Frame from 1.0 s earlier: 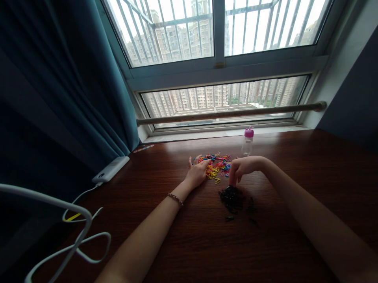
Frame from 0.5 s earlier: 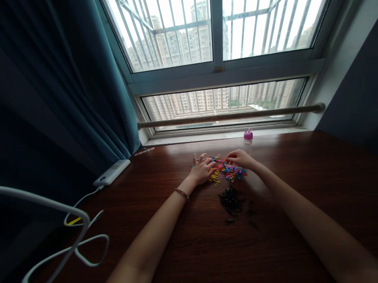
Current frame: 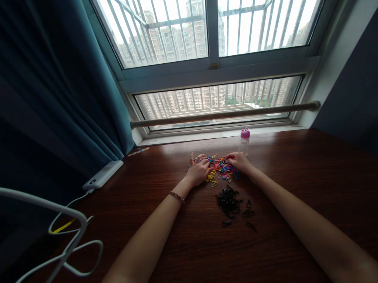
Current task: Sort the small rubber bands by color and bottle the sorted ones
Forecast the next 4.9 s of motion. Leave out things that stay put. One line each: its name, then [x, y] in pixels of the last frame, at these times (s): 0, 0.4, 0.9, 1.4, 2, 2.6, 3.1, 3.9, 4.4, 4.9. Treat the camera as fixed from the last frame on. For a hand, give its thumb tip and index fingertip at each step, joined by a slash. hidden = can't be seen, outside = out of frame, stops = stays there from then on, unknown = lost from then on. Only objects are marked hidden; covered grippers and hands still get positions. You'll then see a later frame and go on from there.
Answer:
left hand: [214, 168]/[212, 166] [213, 168]/[212, 167] [212, 168]/[214, 166] [213, 168]/[214, 167] [213, 169]/[216, 164] [214, 169]/[216, 164] [213, 168]/[214, 168] [206, 163]/[209, 161] [204, 159]/[207, 158] [233, 200]/[234, 198]
right hand: [228, 159]/[225, 159] [226, 171]/[230, 171] [225, 158]/[224, 162] [227, 162]/[222, 164] [227, 163]/[221, 163] [228, 163]/[220, 165] [228, 160]/[221, 160] [228, 157]/[223, 156] [227, 158]/[224, 158] [224, 159]/[224, 161]

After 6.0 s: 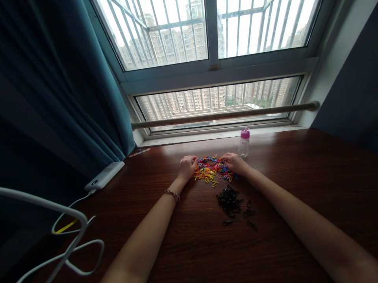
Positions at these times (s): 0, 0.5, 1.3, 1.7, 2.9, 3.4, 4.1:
left hand: [197, 159]/[198, 159] [206, 166]/[209, 165] [197, 159]/[198, 156] [196, 158]/[195, 157] [221, 177]/[224, 178] [194, 159]/[193, 160] [193, 158]/[194, 158]
right hand: [223, 161]/[219, 161] [225, 161]/[223, 164] [227, 159]/[224, 161] [227, 160]/[224, 161] [226, 155]/[226, 154] [222, 180]/[219, 181] [206, 158]/[203, 159]

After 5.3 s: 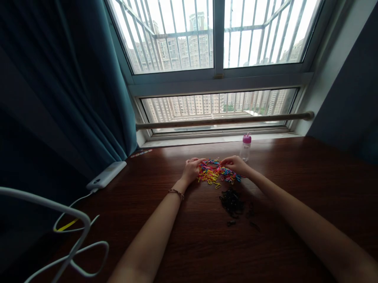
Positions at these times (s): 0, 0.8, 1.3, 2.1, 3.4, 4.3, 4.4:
left hand: [199, 165]/[206, 160] [196, 165]/[203, 164] [201, 167]/[207, 167] [201, 167]/[208, 166] [209, 162]/[209, 162] [212, 172]/[210, 163] [210, 174]/[207, 165]
right hand: [223, 167]/[220, 167] [218, 165]/[212, 165] [221, 159]/[216, 160] [221, 156]/[219, 155] [229, 186]/[222, 184] [229, 160]/[226, 159] [226, 169]/[223, 163]

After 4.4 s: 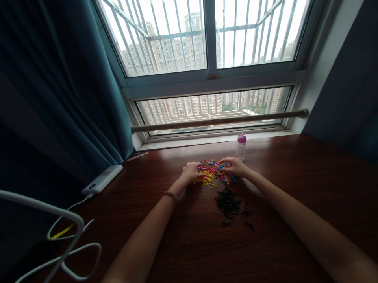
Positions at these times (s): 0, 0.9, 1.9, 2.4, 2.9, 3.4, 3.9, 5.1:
left hand: [205, 175]/[203, 166] [212, 175]/[218, 168] [209, 171]/[213, 168] [208, 172]/[210, 169] [207, 172]/[209, 172] [206, 172]/[207, 173] [206, 169]/[208, 169] [224, 177]/[226, 177]
right hand: [221, 170]/[219, 164] [225, 162]/[223, 158] [225, 162]/[223, 159] [225, 166]/[223, 159] [224, 162]/[223, 161] [224, 162]/[225, 163] [224, 161]/[224, 163] [223, 170]/[223, 170]

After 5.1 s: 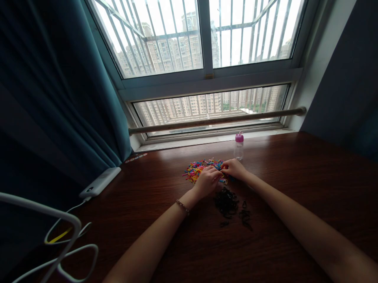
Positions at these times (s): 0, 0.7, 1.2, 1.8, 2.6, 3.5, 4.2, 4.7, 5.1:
left hand: [222, 176]/[224, 177] [215, 175]/[219, 164] [213, 176]/[215, 166] [211, 165]/[211, 163] [197, 165]/[198, 164] [201, 167]/[204, 164] [201, 167]/[204, 164] [201, 168]/[203, 164] [192, 159]/[197, 158]
right hand: [222, 170]/[222, 170] [225, 166]/[225, 166] [228, 181]/[227, 181] [228, 180]/[224, 180] [219, 166]/[217, 168] [224, 166]/[225, 165] [222, 160]/[219, 159] [223, 163]/[220, 163] [212, 170]/[206, 168]

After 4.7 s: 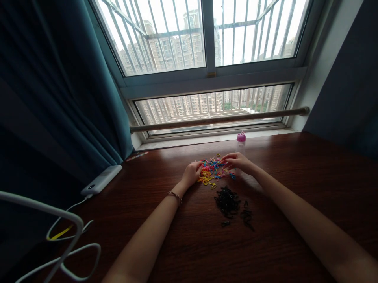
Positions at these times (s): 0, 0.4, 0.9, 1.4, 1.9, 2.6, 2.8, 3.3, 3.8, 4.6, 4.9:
pile of colorful rubber bands: [214, 171] [208, 171] [206, 171] [207, 172] [208, 171] stops
left hand: [202, 167]/[205, 164] [193, 158]/[198, 157] [190, 162]/[192, 163] [196, 158]/[202, 156] [195, 164]/[196, 160] [191, 162]/[193, 159] [200, 165]/[202, 160] [195, 164]/[196, 162] [196, 171]/[195, 171] [202, 171]/[200, 165] [201, 170]/[204, 169]
right hand: [224, 162]/[221, 162] [213, 169]/[208, 168] [218, 164]/[216, 167] [213, 171]/[207, 167] [220, 162]/[219, 165] [213, 174]/[210, 173] [220, 163]/[218, 166] [221, 161]/[217, 165] [218, 164]/[215, 166] [209, 177]/[205, 176] [212, 173]/[211, 176]

